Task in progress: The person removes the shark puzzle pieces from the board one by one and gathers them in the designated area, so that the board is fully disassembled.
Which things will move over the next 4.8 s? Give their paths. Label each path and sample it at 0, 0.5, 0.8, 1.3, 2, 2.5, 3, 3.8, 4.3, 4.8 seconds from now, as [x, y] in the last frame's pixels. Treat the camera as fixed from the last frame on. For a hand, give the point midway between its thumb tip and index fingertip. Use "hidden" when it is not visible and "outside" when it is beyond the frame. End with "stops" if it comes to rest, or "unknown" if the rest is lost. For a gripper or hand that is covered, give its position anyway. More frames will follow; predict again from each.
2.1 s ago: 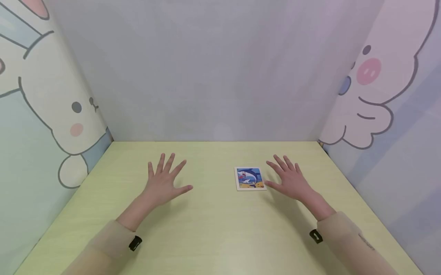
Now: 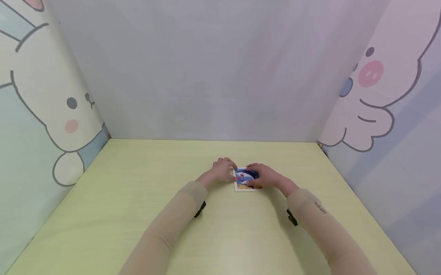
light blue and white corner puzzle piece: [239, 172] [240, 171] [239, 171] [241, 170] [228, 168] [210, 165] [193, 165] stops
left hand: [238, 176] [238, 176] [236, 174] [237, 170] [224, 165] [207, 163] [189, 162] [187, 162] [196, 158] [214, 162]

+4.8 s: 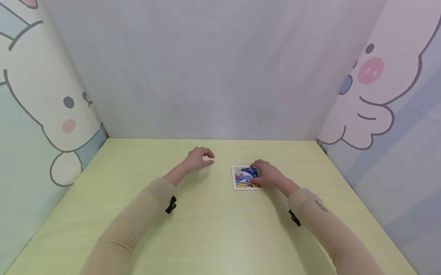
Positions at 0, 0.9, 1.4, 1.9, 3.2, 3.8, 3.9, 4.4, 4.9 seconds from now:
left hand: [213, 161] [240, 167] [242, 174] [242, 175] [242, 172] [244, 170] [244, 170] [243, 170] [238, 164]

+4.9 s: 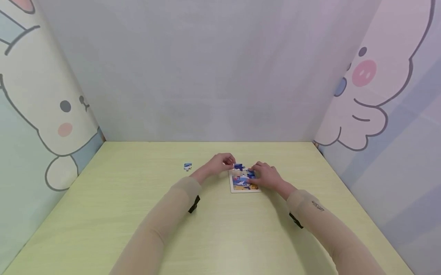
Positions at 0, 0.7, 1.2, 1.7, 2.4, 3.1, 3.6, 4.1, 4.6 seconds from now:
dark blue edge puzzle piece: [239, 167] [220, 160] [210, 161] [205, 164] stops
left hand: [235, 166] [215, 160] [204, 161] [200, 164] [203, 161] [230, 163] [243, 170] [250, 175] [249, 178]

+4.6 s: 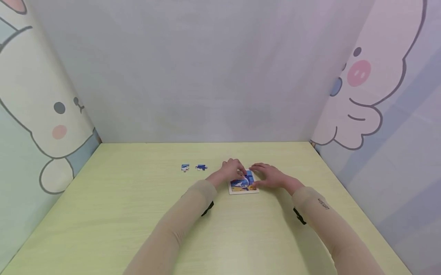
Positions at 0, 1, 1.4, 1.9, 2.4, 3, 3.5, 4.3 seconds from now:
sky blue corner puzzle piece: [249, 174] [249, 173] [249, 172] [249, 173] [247, 171] [235, 164] [222, 163] [215, 166]
left hand: [247, 179] [246, 179] [248, 173] [248, 172] [246, 168] [234, 161] [221, 160] [213, 162]

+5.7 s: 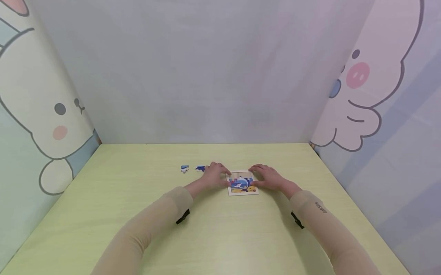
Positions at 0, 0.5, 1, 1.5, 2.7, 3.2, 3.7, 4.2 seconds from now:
pink and blue edge puzzle piece: [234, 183] [234, 183] [234, 183] [235, 183] [235, 181] [226, 176] [212, 174] [197, 176]
left hand: [232, 182] [231, 185] [232, 185] [232, 185] [232, 179] [223, 175] [208, 174] [193, 176]
right hand: [251, 178] [251, 178] [245, 182] [241, 186] stops

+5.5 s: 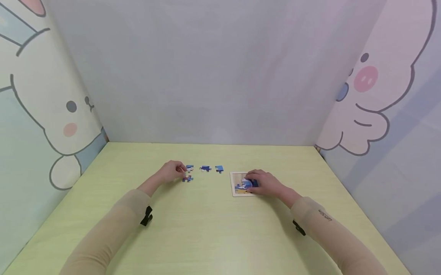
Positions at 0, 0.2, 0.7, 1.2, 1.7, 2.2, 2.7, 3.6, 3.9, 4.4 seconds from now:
left hand: [184, 175] [188, 173] [211, 173] [233, 177] [244, 182] [245, 184] [245, 185] [247, 180] [246, 180] [242, 175]

